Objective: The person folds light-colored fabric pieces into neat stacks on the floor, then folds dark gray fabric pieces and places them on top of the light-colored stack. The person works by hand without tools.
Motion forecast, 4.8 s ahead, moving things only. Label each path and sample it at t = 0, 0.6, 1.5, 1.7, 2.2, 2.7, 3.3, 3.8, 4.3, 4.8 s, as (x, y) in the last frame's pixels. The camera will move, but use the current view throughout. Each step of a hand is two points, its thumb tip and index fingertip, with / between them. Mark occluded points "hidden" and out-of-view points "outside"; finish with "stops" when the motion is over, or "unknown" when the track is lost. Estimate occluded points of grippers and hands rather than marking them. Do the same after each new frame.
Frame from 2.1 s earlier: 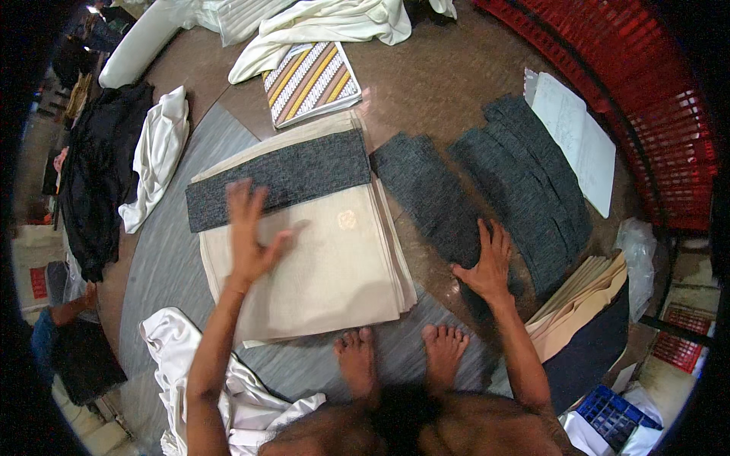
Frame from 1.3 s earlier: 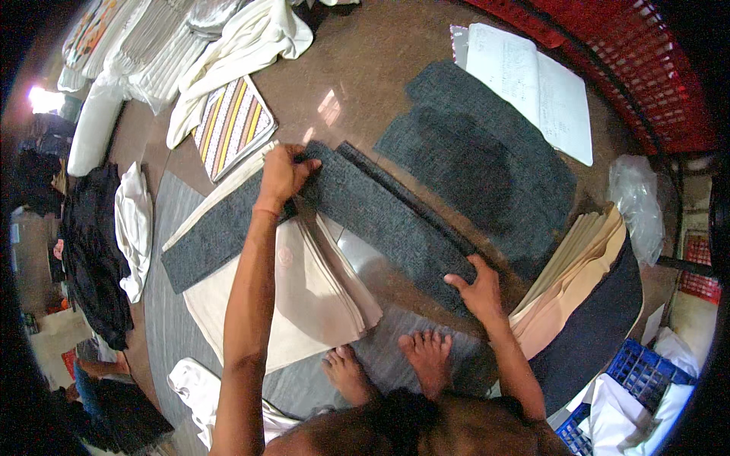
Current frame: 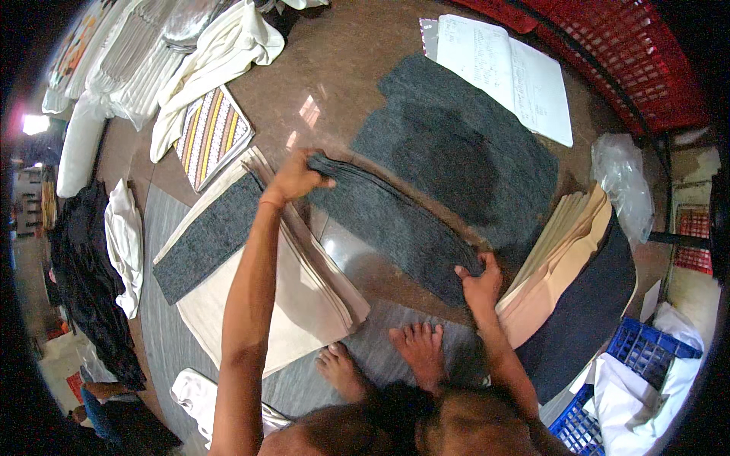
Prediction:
stack of dark gray fabric strips: (399, 222) (408, 210) (289, 229) (184, 237) (225, 236) (213, 235) stops
stack of dark gray fabric strips: (439, 182) (439, 182) (439, 182) (439, 182) (439, 182) (439, 182) (439, 182) (439, 182) (447, 181) (412, 207)
left hand: (329, 181)/(318, 168) (331, 195)/(324, 181) (172, 251)/(176, 242) (109, 290)/(115, 285) (165, 275)/(171, 275) (202, 276)/(161, 238) (207, 295)/(171, 252) (283, 215)/(268, 185) (396, 150)/(373, 140) (362, 220)/(382, 159)
right hand: (458, 268)/(475, 256) (495, 260)/(502, 251) (450, 195)/(460, 171) (264, 152)/(276, 138) (266, 182)/(275, 175) (239, 242)/(212, 209) (262, 234)/(240, 201) (435, 208)/(466, 168) (422, 216)/(448, 174) (454, 250)/(444, 187)

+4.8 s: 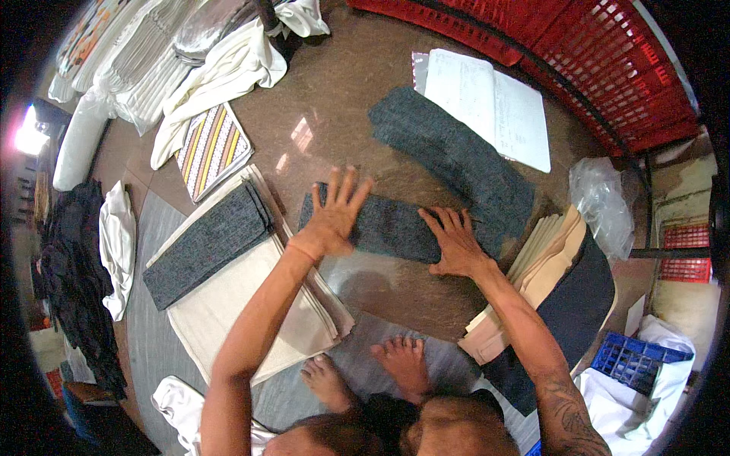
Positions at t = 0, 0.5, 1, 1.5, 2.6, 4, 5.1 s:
stack of dark gray fabric strips: (394, 228) (398, 233) (394, 236) (386, 223) (389, 211) (427, 228) (386, 213)
left hand: (347, 240)/(367, 183) (328, 210)/(281, 185) (318, 227)/(308, 216) (302, 203)/(301, 193) (315, 203)/(314, 193) (323, 179)/(340, 173) (311, 190)/(297, 183)
right hand: (433, 270)/(424, 210) (480, 237)/(509, 228) (472, 243)/(485, 235) (466, 243)/(487, 223) (470, 245)/(479, 225) (511, 234)/(514, 215) (441, 265)/(444, 206)

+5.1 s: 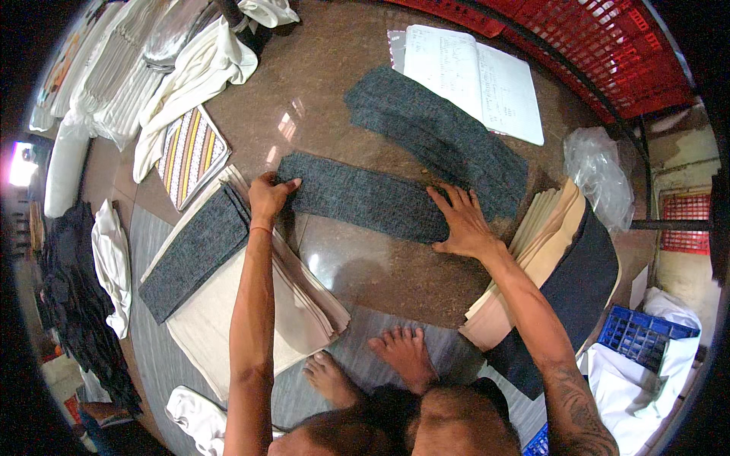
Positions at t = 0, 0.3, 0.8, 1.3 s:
stack of dark gray fabric strips: (371, 201) (374, 204) (389, 151) (384, 196)
left hand: (293, 184)/(278, 178) (295, 179)/(279, 178) (267, 166)/(258, 164) (303, 200)/(299, 189)
right hand: (435, 249)/(433, 188) (448, 229)/(480, 210) (497, 205)/(512, 190) (476, 219)/(485, 207)

